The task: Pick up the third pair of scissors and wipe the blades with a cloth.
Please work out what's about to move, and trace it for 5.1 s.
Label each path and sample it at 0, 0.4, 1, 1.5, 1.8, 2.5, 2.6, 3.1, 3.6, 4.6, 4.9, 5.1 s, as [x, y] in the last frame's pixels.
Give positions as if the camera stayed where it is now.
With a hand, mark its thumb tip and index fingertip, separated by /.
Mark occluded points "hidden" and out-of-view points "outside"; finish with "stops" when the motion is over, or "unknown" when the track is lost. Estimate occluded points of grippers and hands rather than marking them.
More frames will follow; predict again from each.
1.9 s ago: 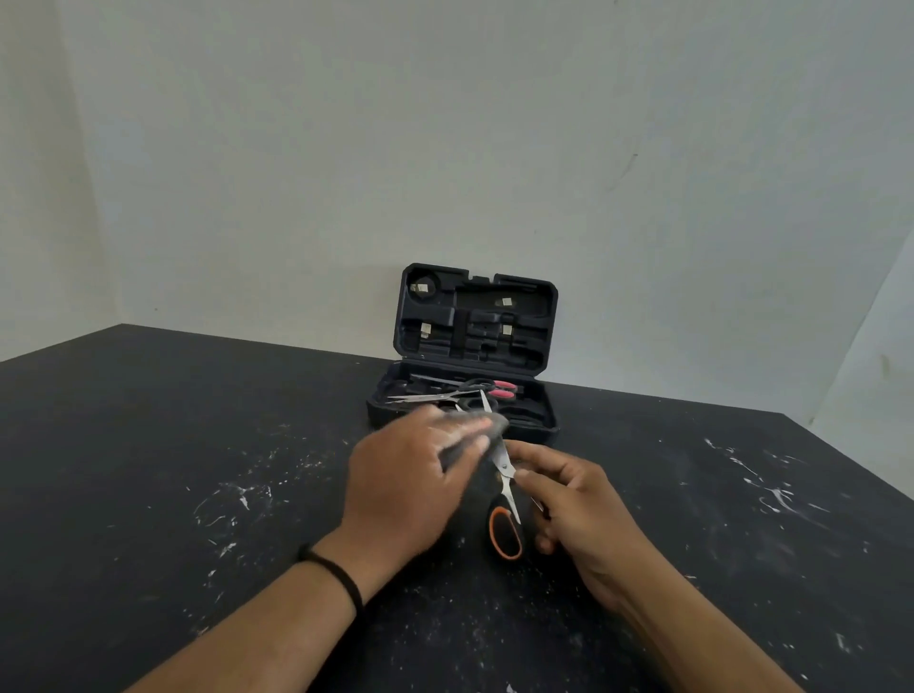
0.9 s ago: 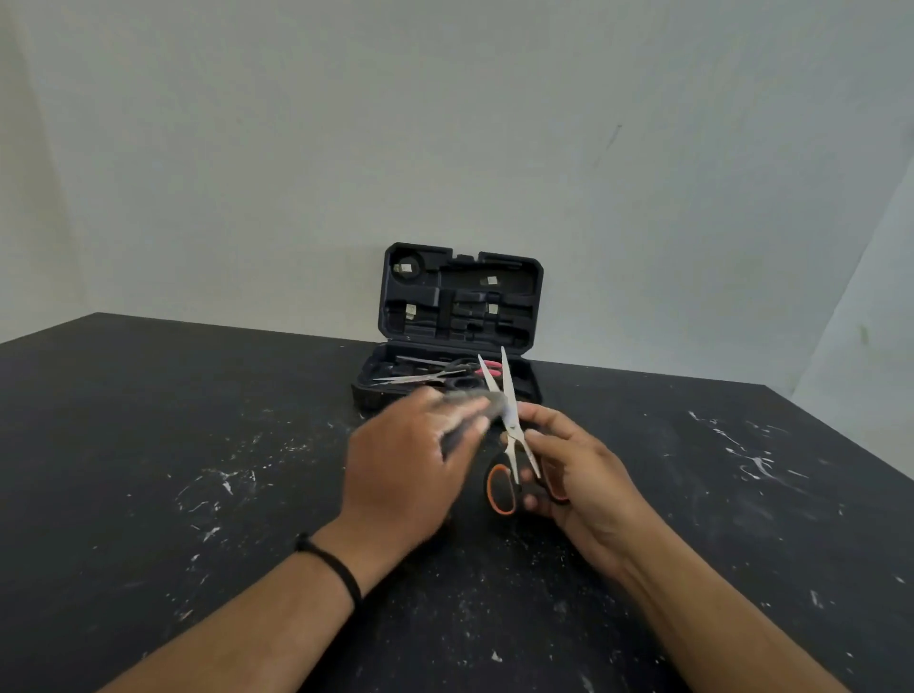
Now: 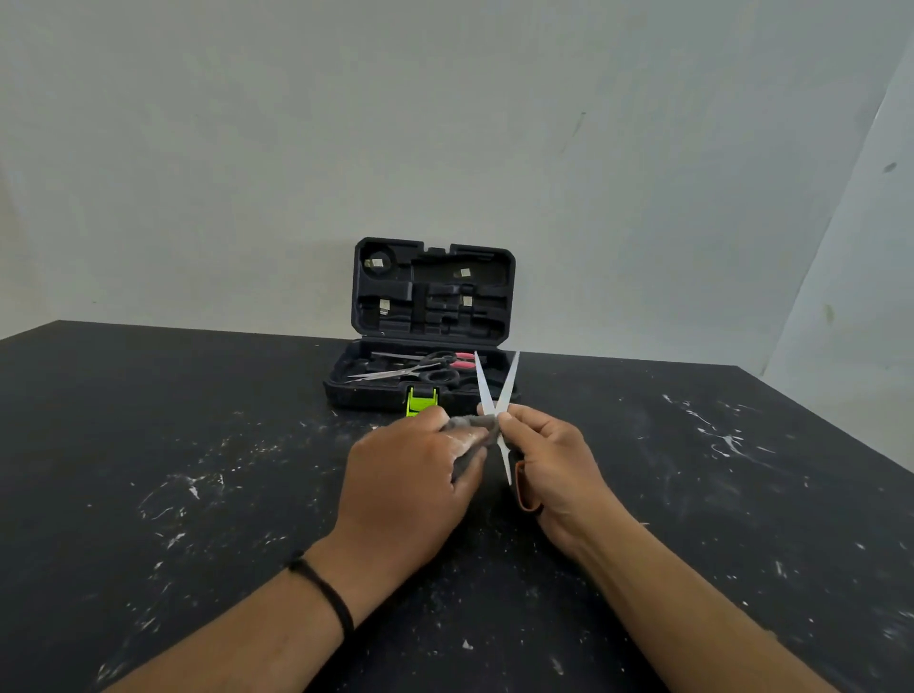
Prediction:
orange and black handled scissors: [498, 421] [505, 427] [514, 430] [530, 418] [511, 427] [514, 430] [513, 429] [523, 433] [490, 424] [385, 378] [446, 388] [433, 394]
grey and purple cloth: [470, 440] [481, 463] [483, 459] [506, 516] [478, 464] [470, 478] [466, 476] [501, 529] [470, 478] [485, 458] [451, 494] [436, 512]
left hand: [488, 445]/[486, 438] [499, 464]/[496, 453] [496, 470]/[503, 463] [524, 512]/[536, 498] [490, 464]/[496, 445] [490, 474]/[490, 455] [494, 465]/[487, 459] [530, 519]/[531, 519] [530, 470]/[484, 466] [392, 389]/[417, 380] [411, 381]/[459, 427] [405, 387]/[459, 416]
right hand: [502, 416]/[477, 424] [509, 410]/[488, 419] [518, 415]/[498, 417] [533, 406]/[513, 400] [515, 410]/[495, 409] [519, 401]/[493, 404] [524, 396]/[491, 403] [535, 396]/[512, 398] [513, 391]/[473, 391] [519, 421]/[494, 420] [441, 418]/[449, 402] [424, 443]/[425, 434]

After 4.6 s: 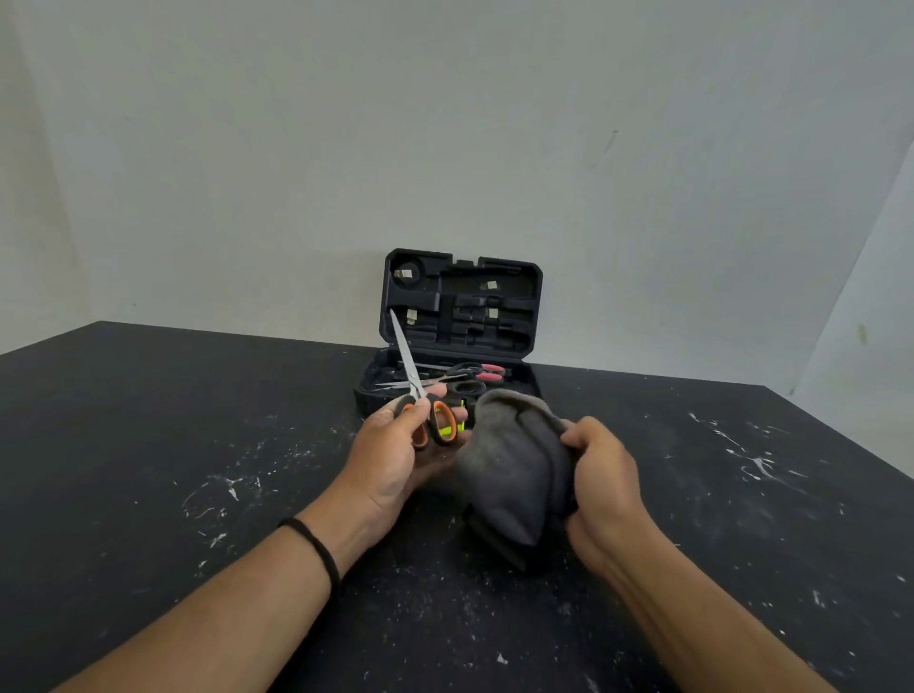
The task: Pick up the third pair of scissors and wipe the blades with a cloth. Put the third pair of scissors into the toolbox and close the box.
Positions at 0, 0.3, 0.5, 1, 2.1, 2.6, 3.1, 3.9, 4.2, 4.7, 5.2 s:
orange and black handled scissors: [417, 389] [477, 401] [465, 407] [486, 420] [479, 435] [406, 414] [469, 364] [453, 385] stops
grey and purple cloth: [516, 472] [485, 506] [470, 524] [516, 481] [551, 493] [530, 508] [598, 482] [521, 496] stops
left hand: [424, 400]/[448, 391] [444, 393]/[489, 439] [437, 399]/[491, 429] [490, 451]/[465, 376] [458, 449]/[461, 381] [428, 412]/[392, 408] [470, 364]/[454, 361] [427, 393]/[381, 347] [428, 393]/[365, 351] [431, 392]/[366, 351] [425, 399]/[353, 327]
right hand: [549, 437]/[524, 434] [475, 431]/[484, 416] [458, 455]/[460, 446] [537, 410]/[528, 415] [571, 429]/[568, 437] [543, 427]/[556, 415] [486, 470]/[500, 457] [503, 398]/[512, 389] [491, 292]/[504, 273] [496, 277]/[503, 252] [505, 363]/[511, 328]

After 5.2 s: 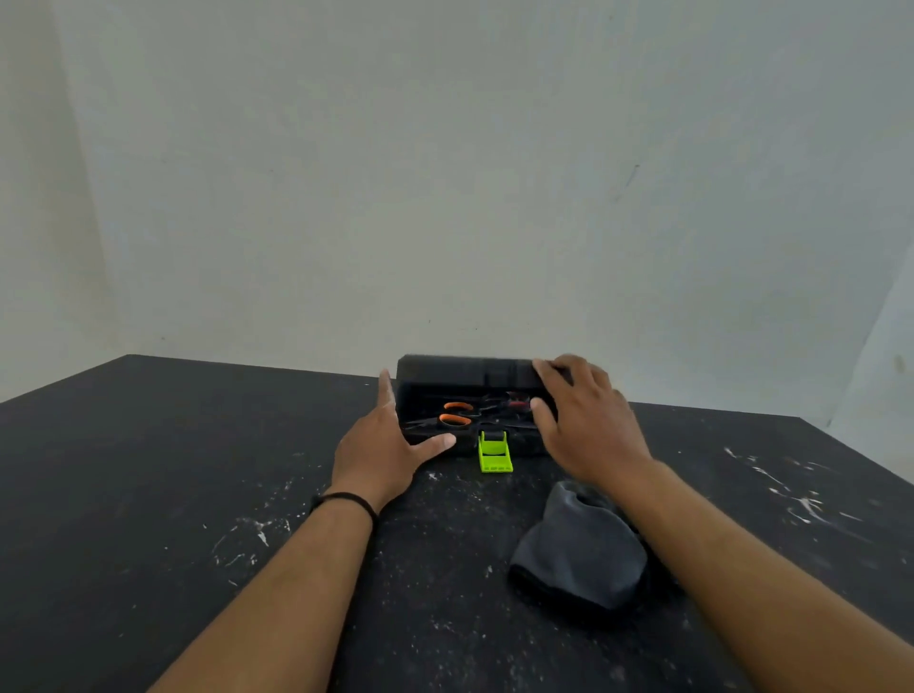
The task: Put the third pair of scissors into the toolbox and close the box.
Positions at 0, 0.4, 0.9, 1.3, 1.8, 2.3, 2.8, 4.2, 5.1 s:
grey and purple cloth: [584, 554] [584, 554] [584, 554] [584, 554] [584, 554] [584, 554] [622, 531] outside [613, 594]
left hand: [453, 435]/[380, 362] [460, 431]/[448, 376] [441, 432]/[442, 384] [446, 435]/[444, 389] [479, 445]/[438, 390] [460, 446]/[435, 381] [636, 477]/[577, 429] outside/[653, 608] [594, 535]/[616, 490]
right hand: [536, 399]/[540, 362] [518, 447]/[549, 433] [474, 453]/[503, 456] [491, 417]/[500, 418] [488, 438]/[498, 413] [551, 458]/[576, 449] [599, 387]/[588, 409] [773, 395]/[745, 414] [894, 657]/[847, 528]

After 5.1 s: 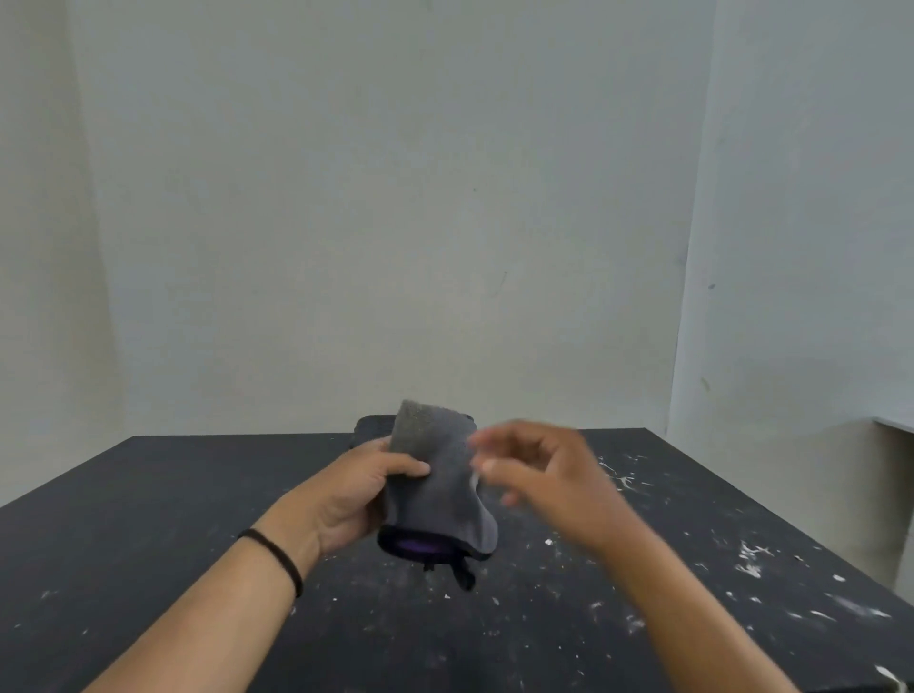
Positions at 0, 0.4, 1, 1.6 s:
grey and purple cloth: [437, 489] [485, 504] [533, 452] [518, 457]
left hand: [432, 471]/[448, 456] [469, 464]/[484, 455] [491, 426]/[496, 418] [488, 469]/[494, 458]
right hand: [478, 469]/[470, 440] [489, 462]/[503, 461] [548, 431]/[550, 425] [567, 476]/[541, 459]

